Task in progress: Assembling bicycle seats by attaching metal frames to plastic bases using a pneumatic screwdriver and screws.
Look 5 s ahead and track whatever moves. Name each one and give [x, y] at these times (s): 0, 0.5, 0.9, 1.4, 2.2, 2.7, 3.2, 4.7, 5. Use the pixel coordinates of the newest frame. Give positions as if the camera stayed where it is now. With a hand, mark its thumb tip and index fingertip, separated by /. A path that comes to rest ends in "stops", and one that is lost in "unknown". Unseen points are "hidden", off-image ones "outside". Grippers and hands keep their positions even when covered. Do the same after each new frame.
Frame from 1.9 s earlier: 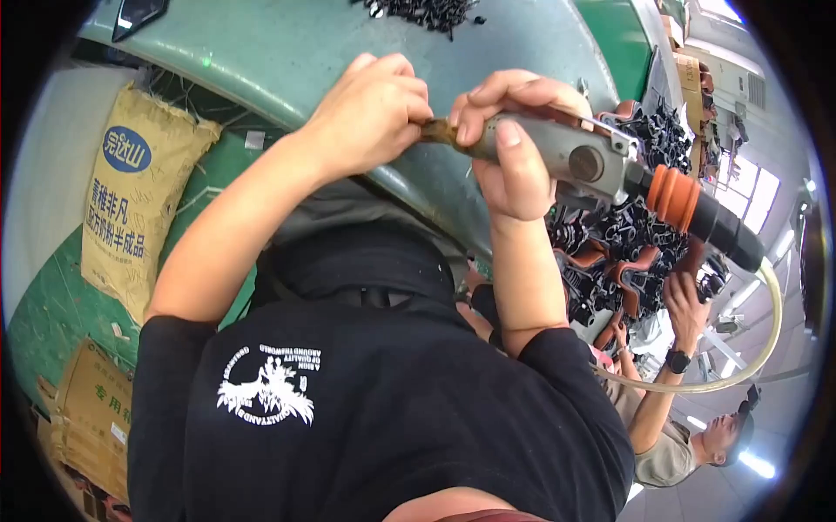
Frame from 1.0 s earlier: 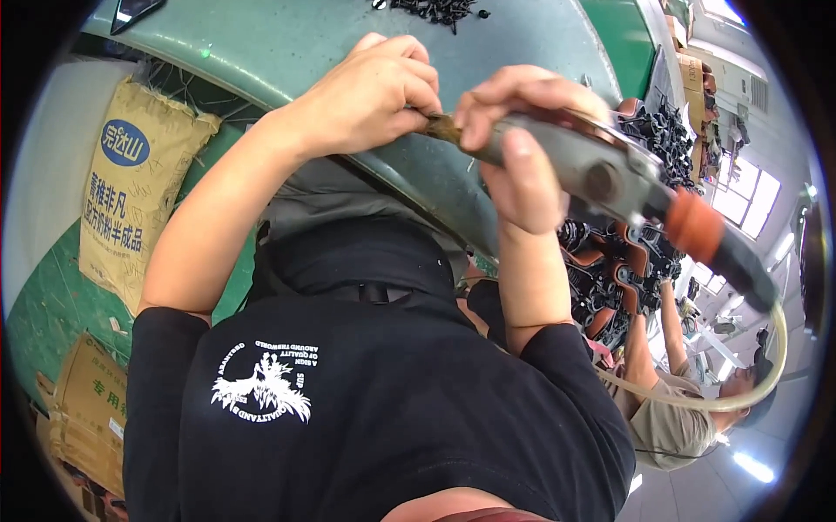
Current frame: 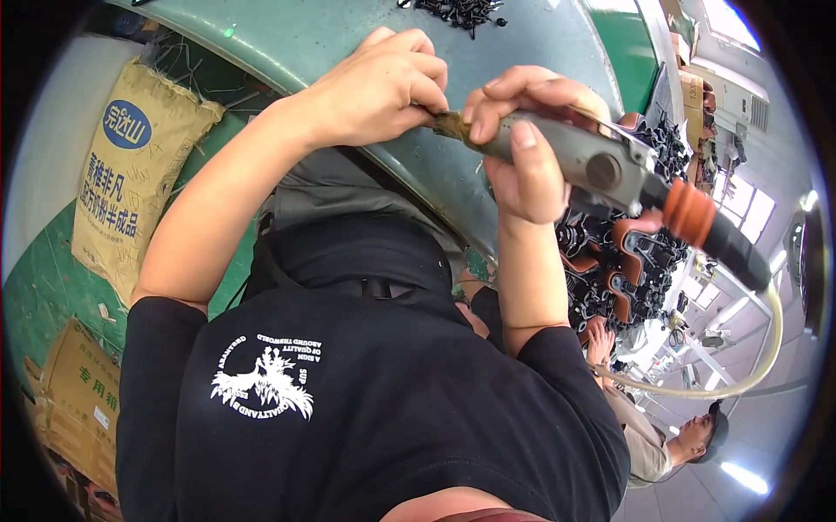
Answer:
pneumatic screwdriver: [590, 163] [593, 173] [623, 181] [637, 182] [685, 325] [657, 357] [680, 322] [680, 283] [678, 271]
brown bicycle seat: hidden hidden [524, 181] [524, 181] [524, 181] [524, 181] [524, 181] [494, 191] [489, 197]
left hand: [420, 123]/[427, 112] [422, 122]/[434, 113] [387, 44]/[386, 34] [375, 35]/[368, 27] [418, 25]/[432, 6] [434, 1]/outside [509, 4]/outside [564, 181]/[583, 174] [562, 186]/[580, 172]
right hand: [512, 118]/[543, 82] [507, 124]/[539, 93] [571, 144]/[602, 100] [592, 142]/[617, 104] [698, 339]/[715, 332] [652, 368]/[684, 354] [666, 339]/[703, 317] [663, 255]/[685, 249] [661, 244]/[676, 238]

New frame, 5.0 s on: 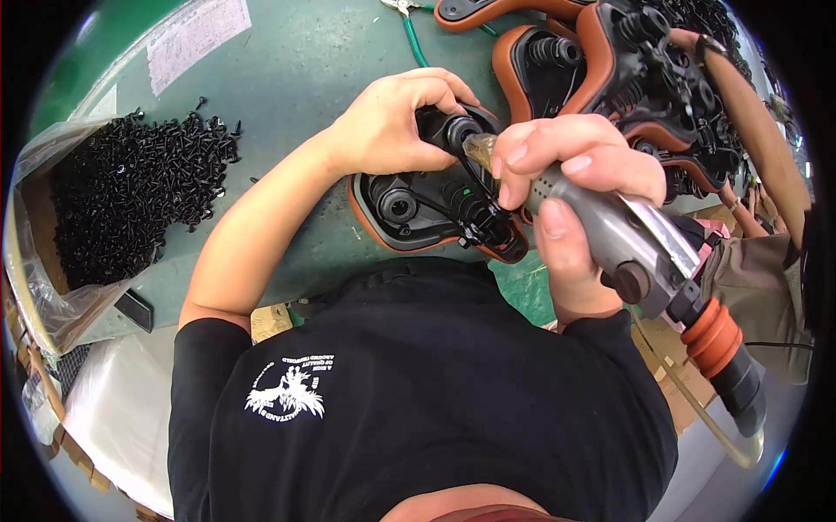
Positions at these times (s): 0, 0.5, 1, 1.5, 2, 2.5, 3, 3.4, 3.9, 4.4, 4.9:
pneumatic screwdriver: [614, 238] [627, 214] [729, 320] [700, 362] [714, 315] [689, 303] [698, 297] [680, 345] outside [512, 505] [555, 426]
brown bicycle seat: [431, 193] [428, 192] outside hidden hidden hidden hidden hidden hidden hidden hidden
brown bicycle seat: hidden hidden [693, 139] [617, 86] [424, 167] stops
green-handled cutting pliers: [411, 23] [411, 23] [411, 23] [411, 23] [411, 23] [412, 4] [114, 224] [72, 336] hidden hidden hidden
left hand: [447, 153]/[450, 118] [434, 149]/[459, 110] outside [522, 128]/[492, 6] [363, 255]/[358, 235] [420, 55]/[414, 48] unknown
right hand: [542, 208]/[575, 164] [529, 177]/[558, 119] [734, 347]/[766, 327] [710, 399]/[739, 385] [718, 345]/[755, 317] [699, 330]/[726, 303] [709, 314]/[745, 289] [688, 354]/[738, 325] outside [695, 451]/[696, 446] [694, 354]/[719, 345]

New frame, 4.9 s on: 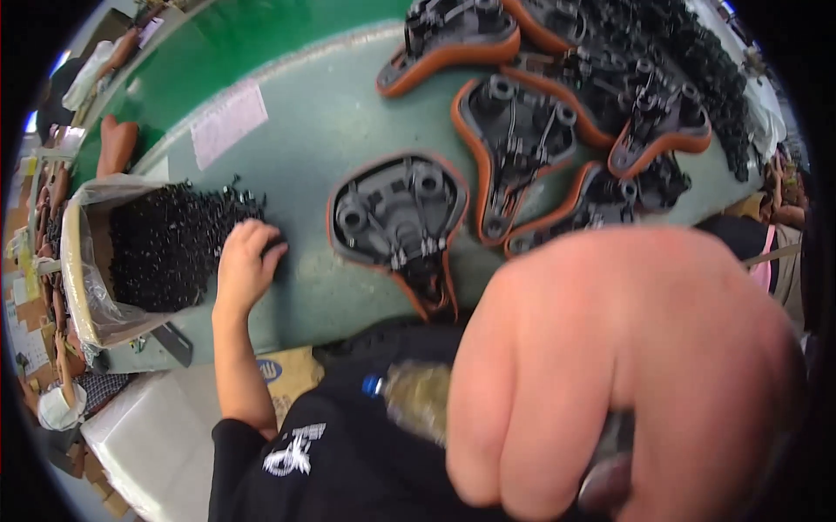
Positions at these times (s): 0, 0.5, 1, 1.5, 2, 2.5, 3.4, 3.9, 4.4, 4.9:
pneumatic screwdriver: [438, 405] [483, 363] [545, 389] [544, 333] [484, 316] [348, 297] [324, 251] [437, 289] [571, 367] [627, 374]
brown bicycle seat: [398, 222] [398, 222] [398, 222] [402, 221] [396, 219] [413, 225] [418, 225] [405, 228] stops
small black screw: hidden [345, 289] [371, 291] [351, 256] [317, 251] hidden hidden hidden hidden hidden
small black screw: hidden hidden hidden hidden hidden hidden hidden hidden [384, 281] [481, 259]
left hand: [278, 247]/[272, 236] [338, 297]/[346, 280] [360, 275]/[399, 285] [371, 227]/[348, 196] [376, 239]/[340, 179] [373, 227]/[343, 194] [377, 224]/[354, 198] [264, 231]/[255, 224] [371, 284]/[385, 258] [417, 273]/[423, 210]
right hand: [641, 324]/[664, 295] [474, 428]/[506, 383] [510, 428]/[550, 390] [534, 342]/[570, 297] [461, 304]/[453, 242] [337, 281]/[317, 246] [306, 239]/[292, 213] [430, 302]/[427, 230] [562, 407]/[641, 351] [575, 394]/[641, 366]

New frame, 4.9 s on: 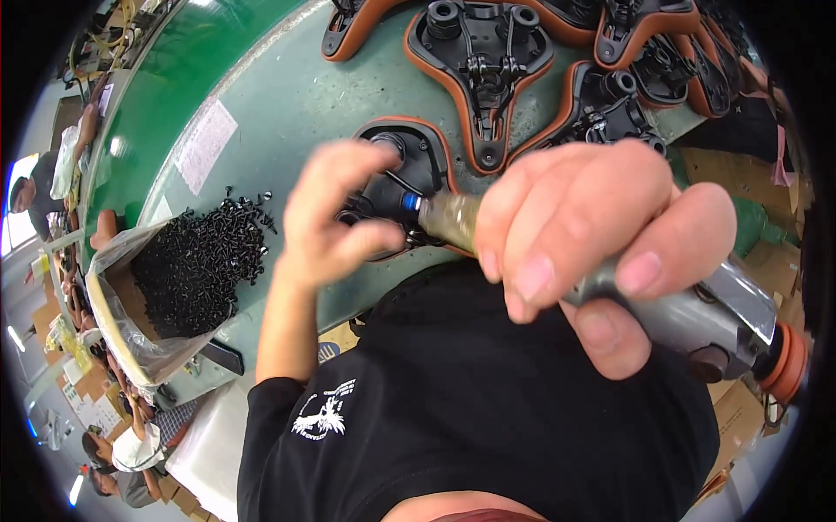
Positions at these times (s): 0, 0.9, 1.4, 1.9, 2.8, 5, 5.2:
pneumatic screwdriver: [640, 300] [451, 184] [393, 195] [409, 182] [461, 209] [435, 339] [385, 362]
brown bicycle seat: [398, 176] [406, 202] [395, 206] [383, 210] [331, 235] [102, 246] [102, 246]
small black screw: [397, 197] [305, 180] hidden hidden hidden hidden hidden
small black screw: hidden hidden hidden hidden hidden [291, 224] [339, 261]
left hand: [405, 225]/[385, 160] [395, 170]/[394, 135] [398, 175]/[399, 138] [399, 173]/[395, 142] [365, 191]/[368, 147] [276, 225]/[287, 209] [325, 260]/[344, 240]
right hand: [579, 333]/[653, 291] [399, 179]/[388, 113] [374, 207]/[360, 156] [381, 183]/[372, 143] [355, 216]/[301, 183] [485, 371]/[401, 332] [420, 374]/[332, 351]

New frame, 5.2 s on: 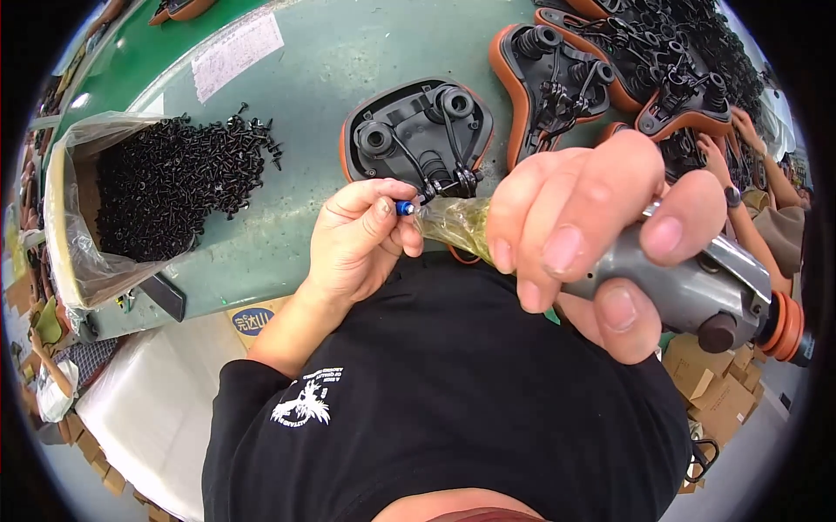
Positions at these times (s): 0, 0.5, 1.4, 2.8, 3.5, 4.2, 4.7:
pneumatic screwdriver: [647, 277] [653, 274] [389, 188] [393, 175] [389, 150] [555, 202] [686, 292]
small black screw: [391, 207] [433, 176] hidden hidden hidden hidden hidden
left hand: [377, 200]/[405, 188] [390, 198]/[392, 157] [393, 154]/[365, 121] [388, 155]/[363, 122] [402, 154]/[374, 129] [279, 159]/[265, 155] [424, 221]/[439, 199]
right hand: [614, 309]/[688, 241] [572, 300]/[661, 248] [375, 177]/[360, 108] [379, 177]/[378, 111] [350, 147]/[350, 126] [545, 223]/[550, 129] [654, 335]/[717, 298]

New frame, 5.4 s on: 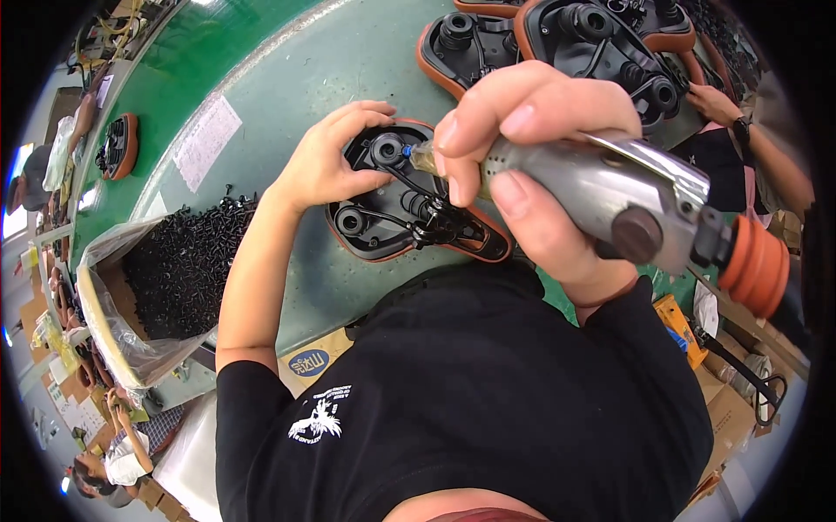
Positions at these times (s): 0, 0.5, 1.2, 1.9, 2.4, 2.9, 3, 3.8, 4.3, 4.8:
pneumatic screwdriver: [588, 196] [464, 185] [579, 227] [694, 336] [621, 276] [483, 252] [465, 256] [378, 281] [306, 222] [250, 240]
brown bicycle seat: [405, 198] [386, 209] [317, 181] [120, 142] [120, 142] [120, 142] [120, 142] [120, 142] hidden hidden
brown bicycle seat: [604, 55] [604, 55] [604, 55] [583, 74] [338, 177] [349, 180] [349, 180] [349, 180] [351, 181] [351, 186]
small black screw: hidden hidden hidden hidden hidden hidden hidden [331, 244] [219, 238] hidden
left hand: [381, 178]/[387, 121] [400, 171]/[392, 142] [295, 162]/[285, 126] [545, 45]/[532, 42] [315, 200]/[330, 205] [272, 221]/[265, 213] [267, 220]/[262, 217] [320, 228]/[356, 227] [331, 195]/[288, 168] [326, 192]/[290, 178]
right hand: [500, 188]/[508, 118] [397, 176]/[370, 150] [513, 234]/[519, 158] [651, 319]/[699, 298] [577, 279]/[623, 229] [481, 265]/[465, 187] [470, 268]/[438, 195] [420, 364]/[320, 254] [328, 229]/[232, 205] [256, 235]/[218, 205]

